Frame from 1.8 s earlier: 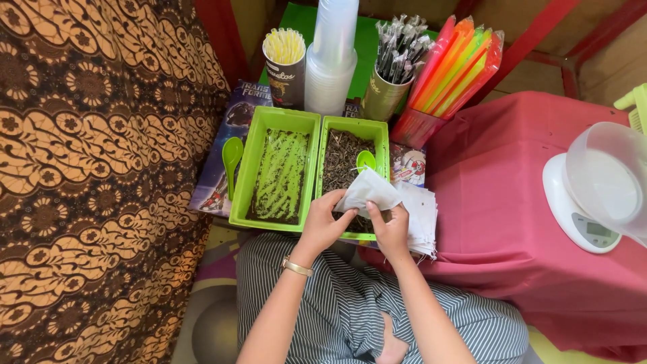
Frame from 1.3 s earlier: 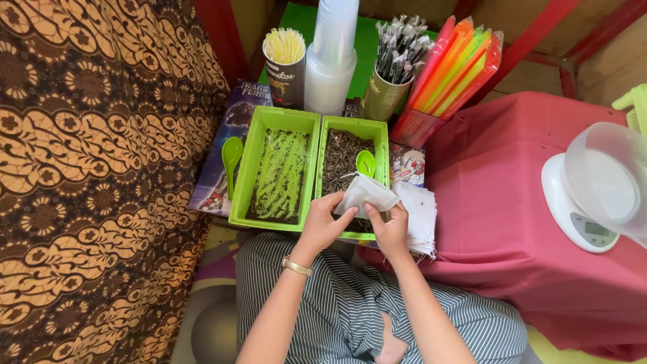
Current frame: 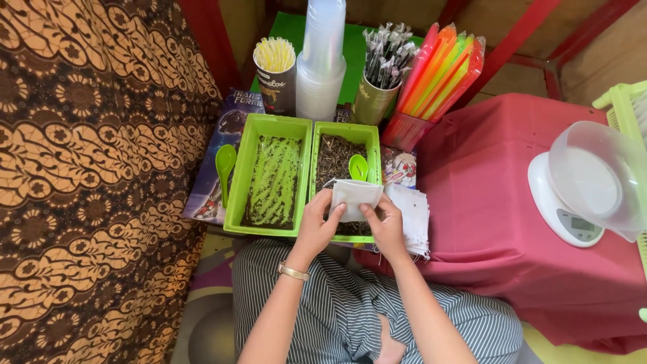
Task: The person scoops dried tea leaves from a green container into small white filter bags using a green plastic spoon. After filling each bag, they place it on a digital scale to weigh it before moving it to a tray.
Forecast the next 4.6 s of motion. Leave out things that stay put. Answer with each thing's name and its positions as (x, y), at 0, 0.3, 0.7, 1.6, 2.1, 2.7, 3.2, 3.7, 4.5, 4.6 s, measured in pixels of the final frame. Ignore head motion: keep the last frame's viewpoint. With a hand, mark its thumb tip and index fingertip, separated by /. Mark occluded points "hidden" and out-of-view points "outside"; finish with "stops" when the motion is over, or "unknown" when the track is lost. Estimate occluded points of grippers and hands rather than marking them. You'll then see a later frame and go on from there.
white filter bag: (355, 199) (355, 197) (366, 188) (602, 151) (592, 136) (589, 149) (590, 148) (587, 152) outside outside
left hand: (342, 202)/(343, 205) (341, 201)/(342, 209) (352, 191)/(350, 193) (576, 139)/(580, 132) (553, 126)/(561, 113) (573, 144)/(588, 110) (569, 149)/(584, 117) (572, 149)/(587, 118) outside outside
right hand: (360, 204)/(356, 200) (363, 201)/(361, 199) (383, 195)/(382, 190) (637, 161)/(640, 137) (633, 165)/(630, 150) (606, 148)/(616, 126) (614, 137)/(613, 128) (593, 145)/(596, 138) outside outside

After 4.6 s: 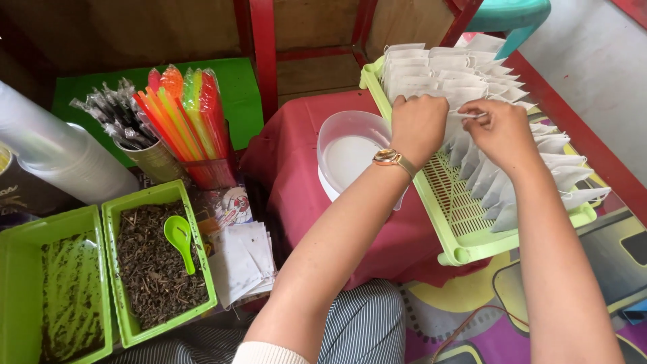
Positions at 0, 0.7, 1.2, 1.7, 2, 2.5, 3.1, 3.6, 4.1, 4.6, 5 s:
white filter bag: (457, 121) (414, 147) (414, 147) (414, 147) (414, 147) (414, 147) (414, 147) hidden hidden hidden hidden
white filter bag: (246, 258) (246, 258) (246, 258) (241, 246) (242, 243) (230, 250) (176, 264) (146, 271) (139, 272) (140, 275) (154, 268)
left hand: (431, 115)/(433, 119) (391, 127)/(395, 112) (228, 238)/(230, 229) (244, 289)/(242, 280) (243, 285)/(245, 273) (235, 279)/(236, 278) (196, 284)/(188, 286) (153, 289)/(155, 284) (160, 294)/(154, 297) (156, 303)/(150, 304) (146, 301)/(140, 296)
right hand: (470, 127)/(463, 112) (422, 139)/(411, 119) (256, 245)/(247, 238) (248, 266)/(251, 258) (250, 262)/(253, 259) (253, 257)/(250, 249) (194, 277)/(197, 250) (162, 283)/(154, 265) (165, 293)/(162, 270) (175, 282)/(170, 275) (188, 277)/(184, 276)

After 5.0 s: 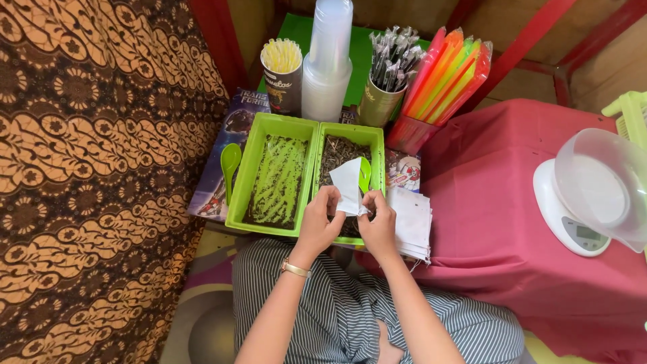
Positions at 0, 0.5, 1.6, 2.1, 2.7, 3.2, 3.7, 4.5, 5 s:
white filter bag: (348, 187) (355, 189) (356, 193) (339, 206) (341, 200) (330, 208) (325, 204) (330, 202) (332, 202)
green plastic spoon: (365, 177) (365, 177) (365, 177) (365, 177) (365, 177) (365, 177) (364, 180) (376, 222) (373, 224)
left hand: (338, 209)/(339, 203) (344, 213)/(341, 184) (342, 211)/(333, 168) (341, 212)/(342, 194) (348, 210)/(334, 177) (343, 205)/(332, 193) (343, 199)/(329, 191) (343, 202)/(328, 180) (352, 210)/(326, 173)
right hand: (362, 209)/(365, 206) (367, 207)/(368, 202) (375, 196)/(374, 189) (351, 201)/(342, 190) (356, 197)/(347, 186) (372, 183)/(367, 177) (372, 215)/(371, 199) (393, 202)/(392, 202) (381, 207)/(386, 209)

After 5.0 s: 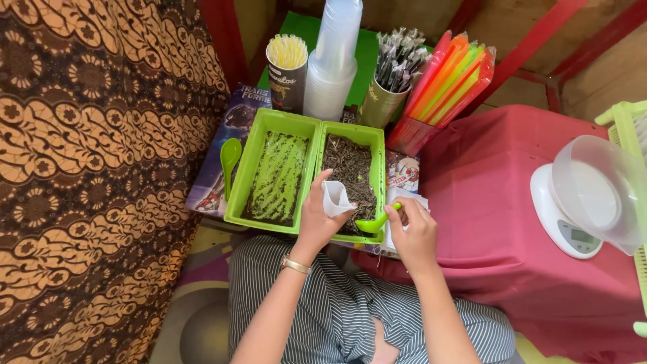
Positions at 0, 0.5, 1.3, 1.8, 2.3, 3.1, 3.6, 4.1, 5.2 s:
green plastic spoon: (376, 222) (372, 218) (378, 213) (381, 209) (401, 190) (379, 193) (373, 192) (390, 187) (358, 198)
left hand: (356, 208)/(331, 171) (352, 204)/(331, 170) (350, 206)/(330, 170) (348, 207)/(332, 169) (349, 209)/(335, 170) (350, 209)/(340, 171) (351, 210)/(341, 171) (354, 207)/(340, 173) (356, 206)/(329, 187)
right hand: (385, 206)/(390, 208) (382, 210)/(386, 214) (392, 215)/(398, 212) (404, 210)/(408, 207) (432, 194)/(440, 192) (403, 203)/(409, 205) (393, 213)/(398, 218) (414, 203)/(420, 207) (344, 216)/(348, 212)

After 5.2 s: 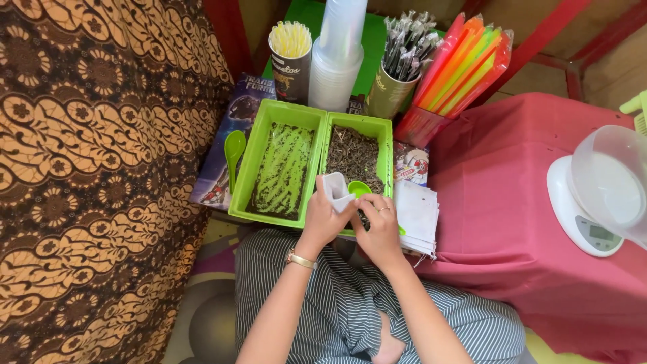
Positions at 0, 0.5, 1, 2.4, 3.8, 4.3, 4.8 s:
white filter bag: (338, 191) (358, 186) (360, 183) (361, 188) (365, 185) (361, 190) (357, 191)
green plastic spoon: (363, 193) (369, 212) stops
left hand: (362, 201)/(334, 181) (360, 209)/(344, 174) (353, 206)/(347, 173) (354, 201)/(354, 176) (349, 202)/(349, 173) (354, 200)/(359, 189) (356, 203)/(357, 193)
right hand: (350, 211)/(353, 207) (375, 200)/(374, 194) (378, 199)/(379, 188) (362, 202)/(372, 190) (364, 201)/(375, 194) (371, 202)/(378, 189) (365, 200)/(367, 201)

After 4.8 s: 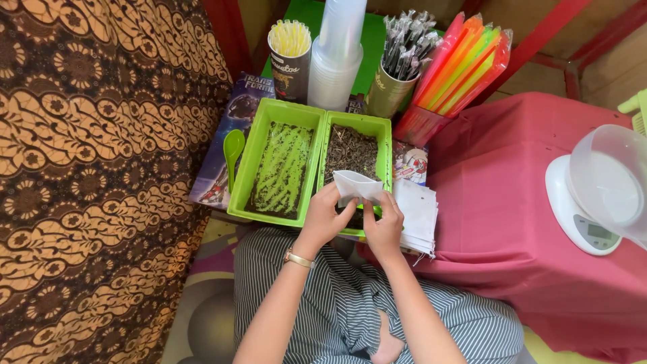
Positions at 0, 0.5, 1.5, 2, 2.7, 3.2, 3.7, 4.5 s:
left hand: (356, 200)/(358, 190) (356, 199)/(357, 191) (357, 201)/(353, 200) (358, 200)/(352, 200) (363, 204)/(358, 191) (356, 202)/(355, 188) (355, 199)/(356, 186) (370, 214)/(349, 163)
right hand: (365, 197)/(367, 199) (366, 199)/(368, 201) (365, 204)/(364, 198) (366, 201)/(366, 194) (374, 192)/(374, 181) (371, 194)/(371, 182) (374, 193)/(374, 192) (371, 191)/(370, 187)

